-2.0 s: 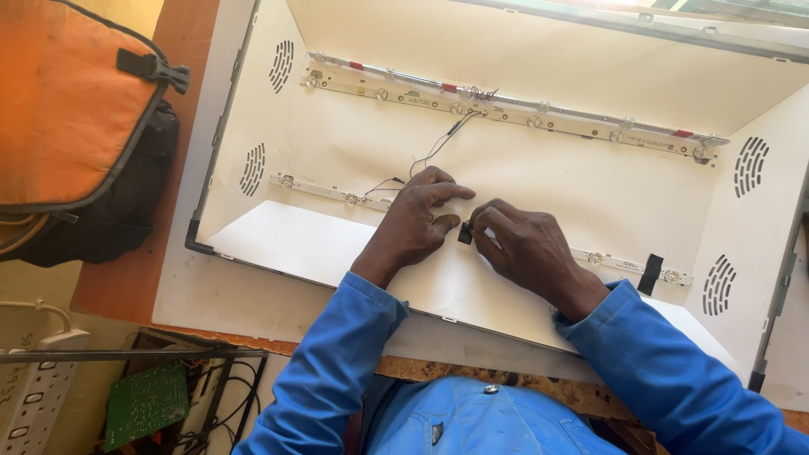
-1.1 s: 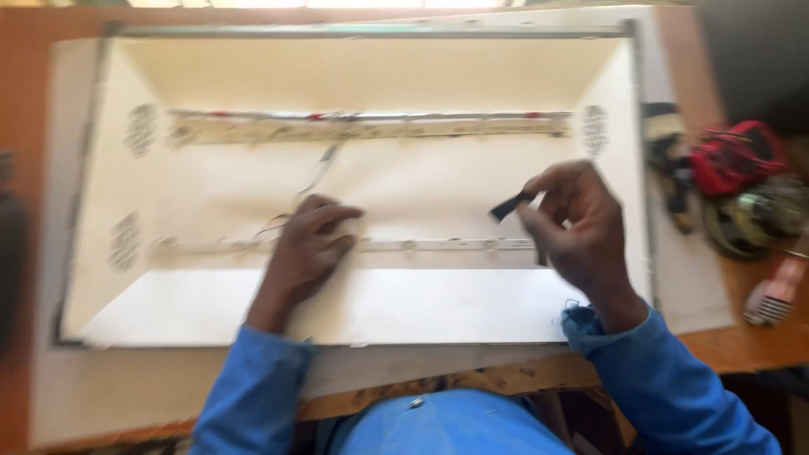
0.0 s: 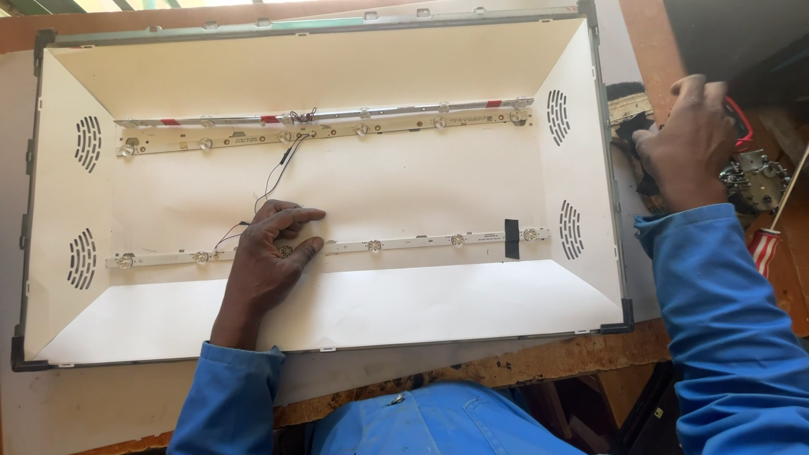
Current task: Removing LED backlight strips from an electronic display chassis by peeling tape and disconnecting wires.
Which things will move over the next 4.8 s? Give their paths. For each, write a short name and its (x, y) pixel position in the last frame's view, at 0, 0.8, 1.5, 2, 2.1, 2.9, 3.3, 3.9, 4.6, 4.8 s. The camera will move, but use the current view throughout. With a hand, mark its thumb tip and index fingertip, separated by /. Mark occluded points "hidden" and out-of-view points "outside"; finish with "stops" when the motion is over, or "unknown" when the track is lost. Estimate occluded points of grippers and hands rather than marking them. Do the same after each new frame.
piece of black tape: (642, 128) (620, 130) (620, 130) (620, 130) (620, 130) hidden hidden hidden hidden hidden
piece of black tape: (512, 239) (512, 239) (499, 242) (500, 248) (501, 249) (630, 133) (618, 134) (631, 118) (627, 118) hidden
left hand: (320, 242)/(325, 216) (477, 240)/(481, 234) (476, 241)/(475, 243) stops
right hand: (640, 133)/(675, 95) (510, 240)/(491, 223) (505, 224)/(504, 224) (524, 253)/(521, 252) (526, 257)/(523, 256) (629, 142)/(650, 143) (613, 145)/(635, 130) (608, 139)/(644, 103) (603, 133)/(631, 110) (624, 109)/(633, 104)

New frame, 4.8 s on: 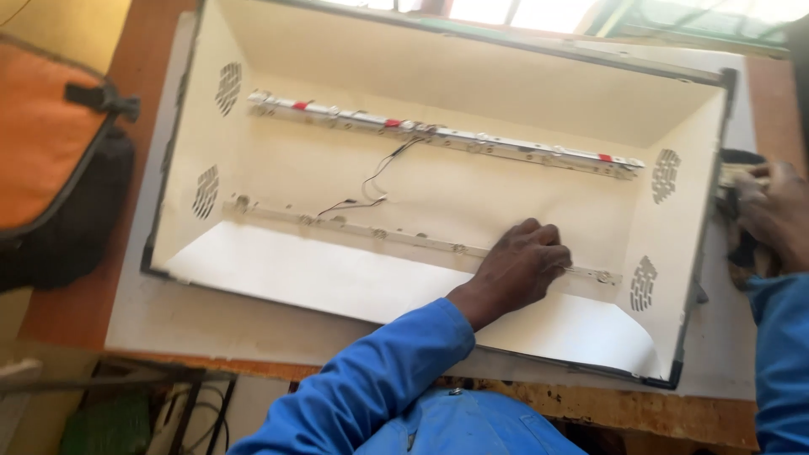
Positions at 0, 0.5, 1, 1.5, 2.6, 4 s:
white LED backlight strip: (417, 240) (416, 240) (420, 240) (427, 247) (427, 252) (450, 236)
left hand: (563, 266)/(562, 268) (559, 269)/(563, 268) (554, 279)/(565, 267) (543, 284)/(558, 277) (343, 237)/(350, 221) (312, 218)/(348, 218)
right hand: (737, 180)/(746, 178) (745, 179)/(757, 166) (737, 177)/(750, 170) (603, 280)/(611, 252) (586, 293)/(586, 291) (602, 265)/(613, 267)

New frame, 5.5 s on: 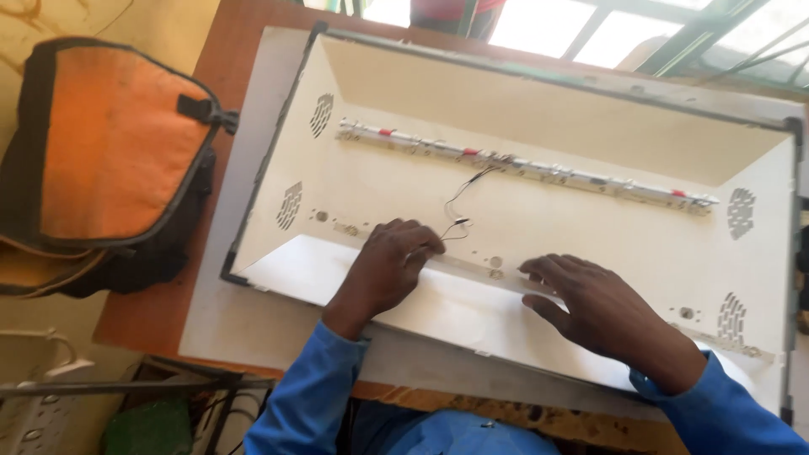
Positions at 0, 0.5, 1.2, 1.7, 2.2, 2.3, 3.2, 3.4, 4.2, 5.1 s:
white LED backlight strip: (531, 286) (504, 268) (507, 264) (500, 267) (497, 271) (499, 268) (506, 275) (510, 275) (502, 268) (499, 271)
left hand: (427, 253)/(440, 256) (405, 243)/(420, 242) (403, 241)/(405, 265) (390, 229)/(411, 243) (384, 221)/(405, 245) (384, 221)/(407, 247) (399, 224)/(416, 245) (399, 224)/(416, 248) (393, 224)/(410, 249) (377, 224)/(396, 236)
right hand: (534, 306)/(526, 277) (462, 265)/(453, 255) (462, 258)/(453, 251) (456, 263)/(446, 253) (450, 250)/(442, 233) (438, 243)/(429, 226) (420, 229)/(425, 242) (425, 230)/(430, 241) (421, 219)/(425, 228) (420, 237)/(414, 214)

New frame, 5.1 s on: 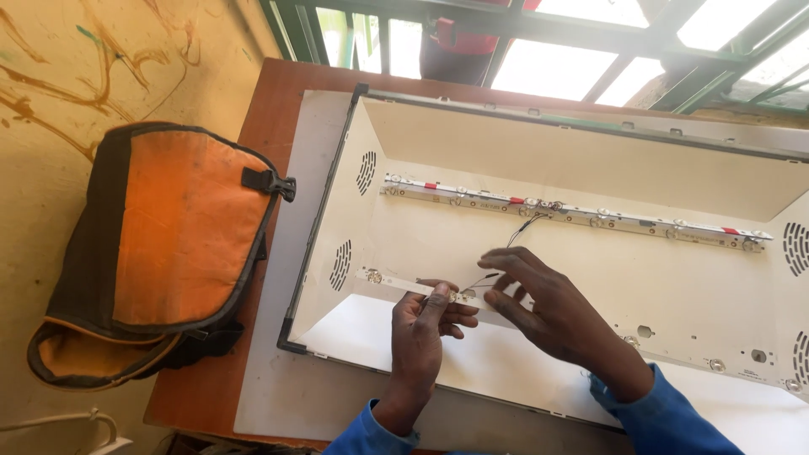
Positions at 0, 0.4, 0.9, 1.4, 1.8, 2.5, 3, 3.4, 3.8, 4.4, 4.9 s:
white LED backlight strip: (579, 329) (568, 312) (583, 300) (589, 289) (602, 288) (604, 289) (596, 302) (588, 307) (589, 308) (586, 305) (582, 304)
thin wires with connector: (509, 246) (509, 246) (509, 246) (509, 246) (509, 246) (509, 246) (509, 246) (509, 246) (517, 251) (517, 256) (513, 267)
left hand: (443, 284)/(460, 294) (421, 274)/(435, 283) (383, 254)/(377, 252) (391, 248)/(373, 237) (396, 250)/(387, 239) (400, 247)/(396, 244) (431, 254)/(419, 253) (522, 252)/(501, 236) (523, 237)/(517, 223) (517, 229)/(520, 225) (519, 233)/(526, 225)
right hand: (491, 296)/(480, 272) (550, 321)/(556, 310) (616, 322)/(633, 317) (627, 311)/(645, 307) (635, 311)/(659, 309) (638, 313)/(658, 311) (635, 321)/(661, 321) (628, 329)/(653, 324) (629, 327)/(653, 324) (626, 325)/(649, 320) (625, 324)/(644, 313)

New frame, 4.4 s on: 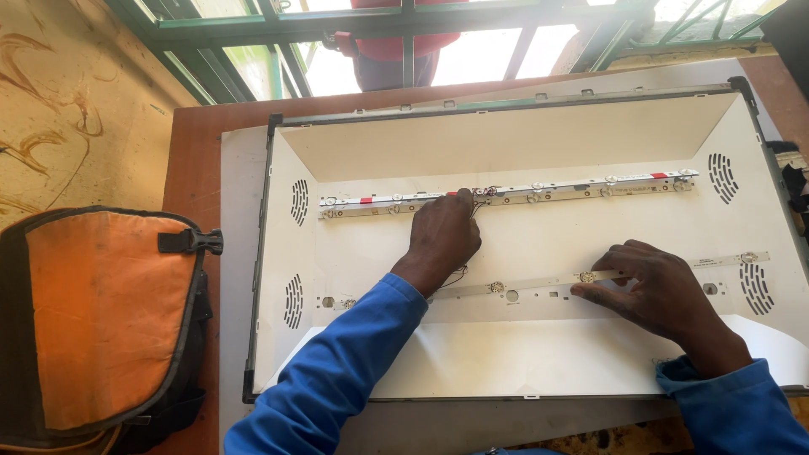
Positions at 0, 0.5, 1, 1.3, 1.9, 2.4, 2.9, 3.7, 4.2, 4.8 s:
thin wires with connector: (464, 250) (461, 263) (459, 272) hidden hidden hidden (459, 264) (454, 261) stops
left hand: (459, 223)/(460, 220) (459, 228)/(464, 219) (464, 222)/(470, 217) (482, 215)/(479, 209) (495, 215)/(490, 215) (493, 209)/(486, 216) (488, 206)/(486, 211) (479, 206)/(485, 207) stops
right hand: (580, 293)/(601, 283) (579, 292)/(596, 277) (565, 261)/(564, 246) (514, 224)/(507, 210) (524, 227)/(518, 216) (513, 216)/(510, 209) stops

